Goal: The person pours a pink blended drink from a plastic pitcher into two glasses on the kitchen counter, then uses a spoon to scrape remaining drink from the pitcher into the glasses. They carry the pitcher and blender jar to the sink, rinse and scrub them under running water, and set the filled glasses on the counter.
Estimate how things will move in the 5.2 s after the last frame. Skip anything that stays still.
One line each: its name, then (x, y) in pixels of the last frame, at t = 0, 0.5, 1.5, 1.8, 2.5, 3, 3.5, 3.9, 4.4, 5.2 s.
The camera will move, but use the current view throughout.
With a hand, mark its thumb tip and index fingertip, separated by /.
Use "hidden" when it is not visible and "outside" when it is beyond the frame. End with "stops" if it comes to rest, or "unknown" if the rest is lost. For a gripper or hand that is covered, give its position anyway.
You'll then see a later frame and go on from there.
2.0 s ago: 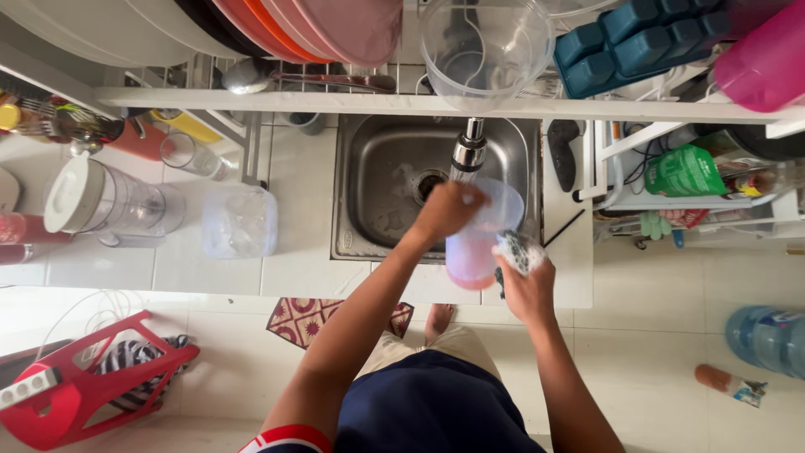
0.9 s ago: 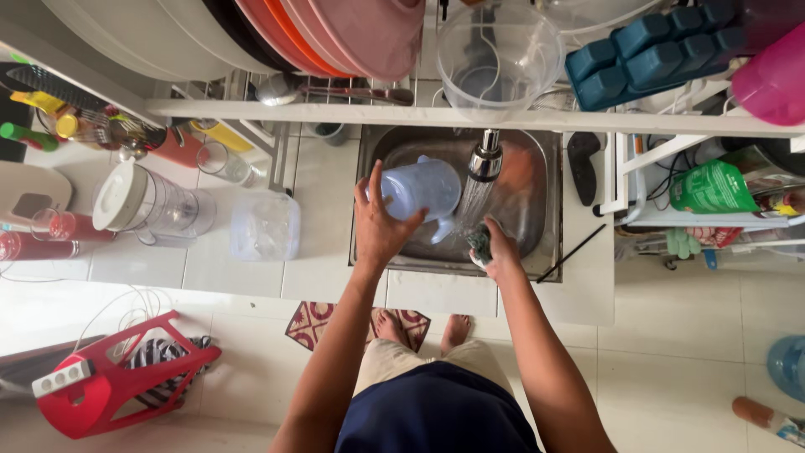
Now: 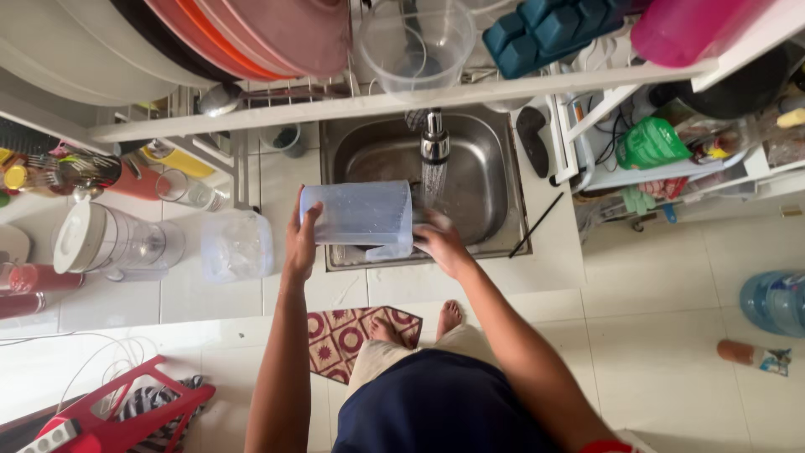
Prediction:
translucent blue plastic pitcher: (358, 215) (352, 226) (320, 217) (329, 207) (348, 210) (372, 223) (328, 214) (345, 218) (338, 211) (318, 221)
dark green soapy scouring sponge: (430, 229) (402, 223) (327, 208) (381, 193) (340, 200) (347, 211) (354, 222) (376, 209) (380, 212) (366, 199)
left hand: (312, 211)/(300, 191) (290, 207)/(295, 193) (276, 222)/(265, 183) (290, 212)/(277, 192) (306, 204)/(300, 196) (341, 220)/(313, 201) (310, 207)/(266, 202) (324, 226)/(287, 200) (320, 228)/(290, 201) (290, 211)/(274, 204)
right hand: (417, 230)/(416, 213) (325, 240)/(316, 219) (348, 190)/(339, 192) (354, 211)/(359, 188) (405, 201)/(359, 201) (366, 199)/(340, 197) (366, 194)/(345, 200) (377, 193)/(356, 197) (380, 206)/(367, 210) (379, 193)/(371, 180)

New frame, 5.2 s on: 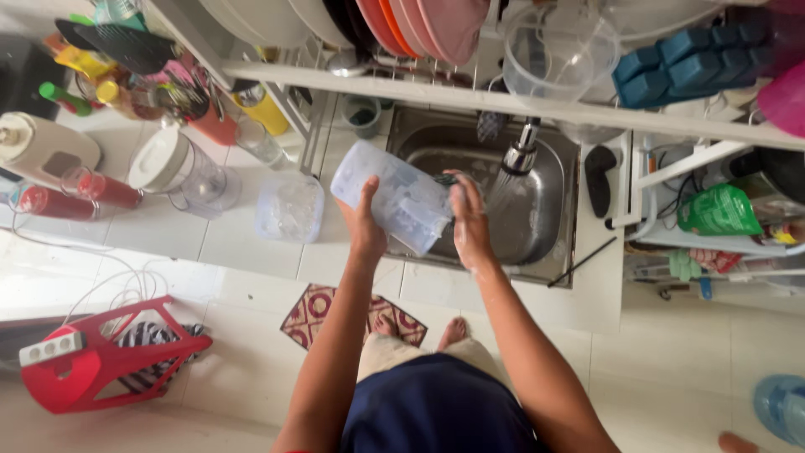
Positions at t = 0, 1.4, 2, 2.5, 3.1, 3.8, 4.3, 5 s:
translucent blue plastic pitcher: (392, 198) (430, 186) (400, 181) (403, 182) (453, 232) (409, 211) (405, 226) (483, 189)
dark green soapy scouring sponge: (445, 189) (460, 214) (451, 178) (452, 162) (457, 177) (461, 191) hidden hidden
left hand: (374, 180)/(354, 170) (404, 212)/(397, 189) (371, 222)/(369, 195) (395, 222)/(400, 213) (438, 249)/(458, 244) (414, 231)/(433, 232) (395, 247)/(409, 242) (442, 203)/(448, 181)
right hand: (463, 187)/(454, 173) (443, 193)/(439, 187) (432, 184)/(435, 176) (447, 183)/(434, 166) (488, 164)/(459, 156) (455, 189)/(461, 188) (403, 69)/(395, 68) (531, 177)/(499, 183)

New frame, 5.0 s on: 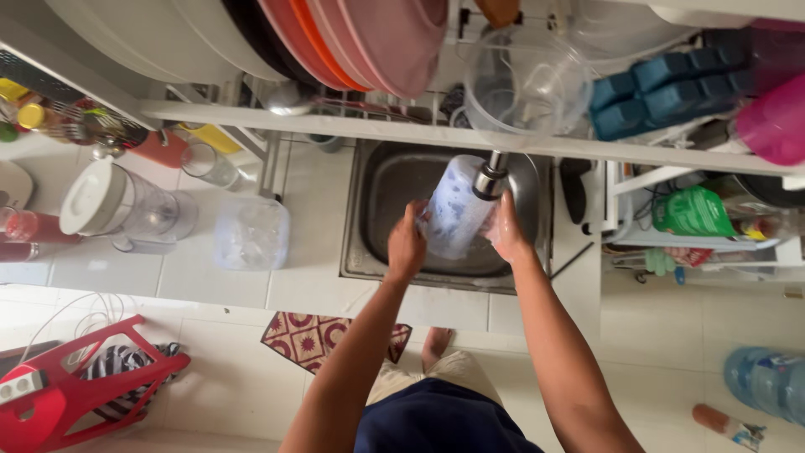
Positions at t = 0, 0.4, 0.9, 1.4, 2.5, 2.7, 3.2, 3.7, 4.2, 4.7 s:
translucent blue plastic pitcher: (458, 206) (439, 212) (450, 210) (441, 220) (479, 231) (461, 234) (467, 241) (470, 222) (505, 244) (502, 258)
left hand: (415, 226)/(419, 203) (410, 233)/(415, 225) (432, 205)/(413, 202) (454, 224)/(404, 207) (452, 232)/(447, 211) (435, 232)/(433, 213) (448, 226)/(446, 208) (445, 230)/(446, 235) (473, 217)/(474, 194) (466, 225)/(473, 227)
right hand: (507, 190)/(475, 194) (439, 213)/(466, 184) (453, 222)/(459, 202) (469, 211)/(468, 201) (505, 242)/(507, 224) (503, 232)/(509, 230) (456, 194)/(465, 195) (468, 246)/(471, 245) (538, 237)/(545, 254) (550, 232)/(543, 216)

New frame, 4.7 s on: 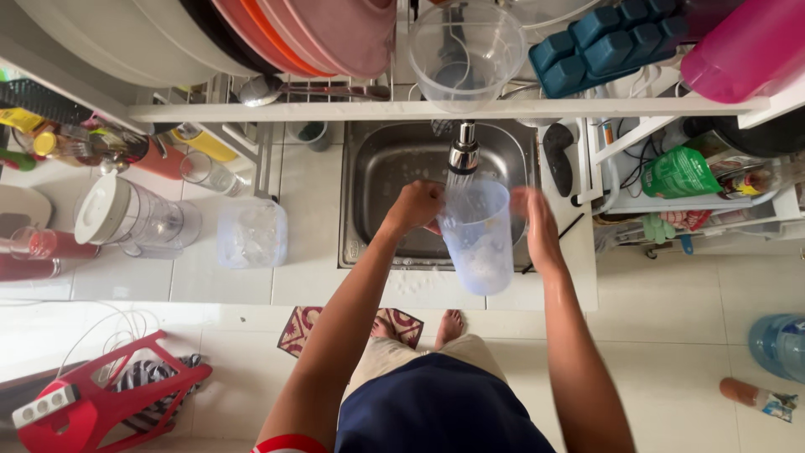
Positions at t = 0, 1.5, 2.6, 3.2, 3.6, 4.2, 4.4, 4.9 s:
translucent blue plastic pitcher: (478, 234) (460, 207) (446, 209) (458, 197) (426, 196) (475, 223) (485, 194) (429, 207)
left hand: (440, 206)/(447, 208) (477, 206)/(472, 182) (397, 203)/(415, 198) (428, 193)/(429, 168) (427, 197)/(422, 164) (438, 198)/(442, 181) (451, 191)/(456, 161) (404, 201)/(401, 192)
right hand: (517, 201)/(514, 189) (483, 179)/(461, 188) (464, 192)/(498, 200) (432, 228)/(487, 171) (417, 235)/(435, 190) (457, 241)/(498, 195) (455, 226)/(512, 176) (447, 189)/(432, 192)

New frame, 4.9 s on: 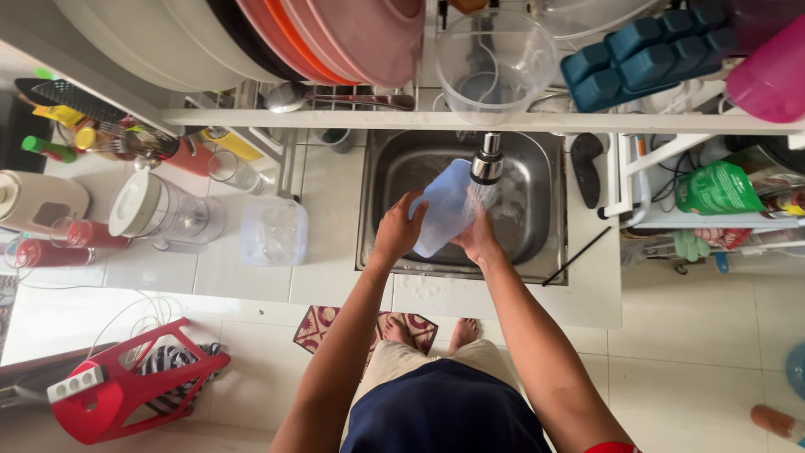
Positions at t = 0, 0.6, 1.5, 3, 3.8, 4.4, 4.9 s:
translucent blue plastic pitcher: (450, 208) (454, 202) (504, 198) (431, 221) (439, 211) (421, 184) (487, 252)
left hand: (426, 201)/(423, 191) (416, 197)/(416, 194) (474, 187)/(480, 170) (397, 197)/(395, 196) (397, 221)/(393, 221) (408, 227)/(419, 226) (458, 262)/(483, 269)
right hand: (470, 191)/(455, 192) (452, 204)/(479, 180) (501, 243)/(534, 171) (458, 187)/(460, 194) (502, 102)/(490, 109) (498, 131)/(504, 125) (449, 282)/(528, 272)

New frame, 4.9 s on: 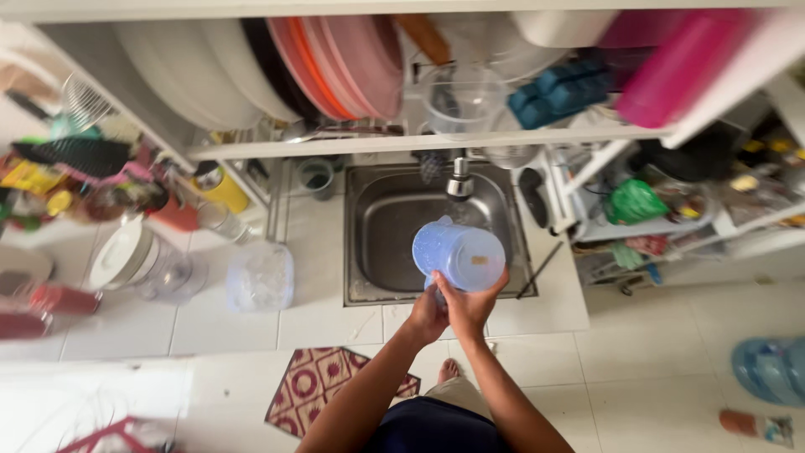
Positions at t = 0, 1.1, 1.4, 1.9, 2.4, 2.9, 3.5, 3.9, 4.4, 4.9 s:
left hand: (435, 275)/(458, 281) (425, 284)/(434, 271) (472, 280)/(477, 271) (505, 295)/(505, 282) (467, 280)/(457, 270) (430, 337)/(425, 333) (359, 439)/(351, 389) outside/(278, 441) outside/(241, 451) (91, 389)/(55, 385)
right hand: (433, 273)/(494, 255) (764, 166)/outside (772, 107)/outside (633, 179)/(663, 127) (538, 280)/(535, 250) (497, 319)/(482, 281) (447, 361)/(418, 314) (307, 443)/(299, 406) (239, 411)/(232, 394) (117, 353)/(103, 309)

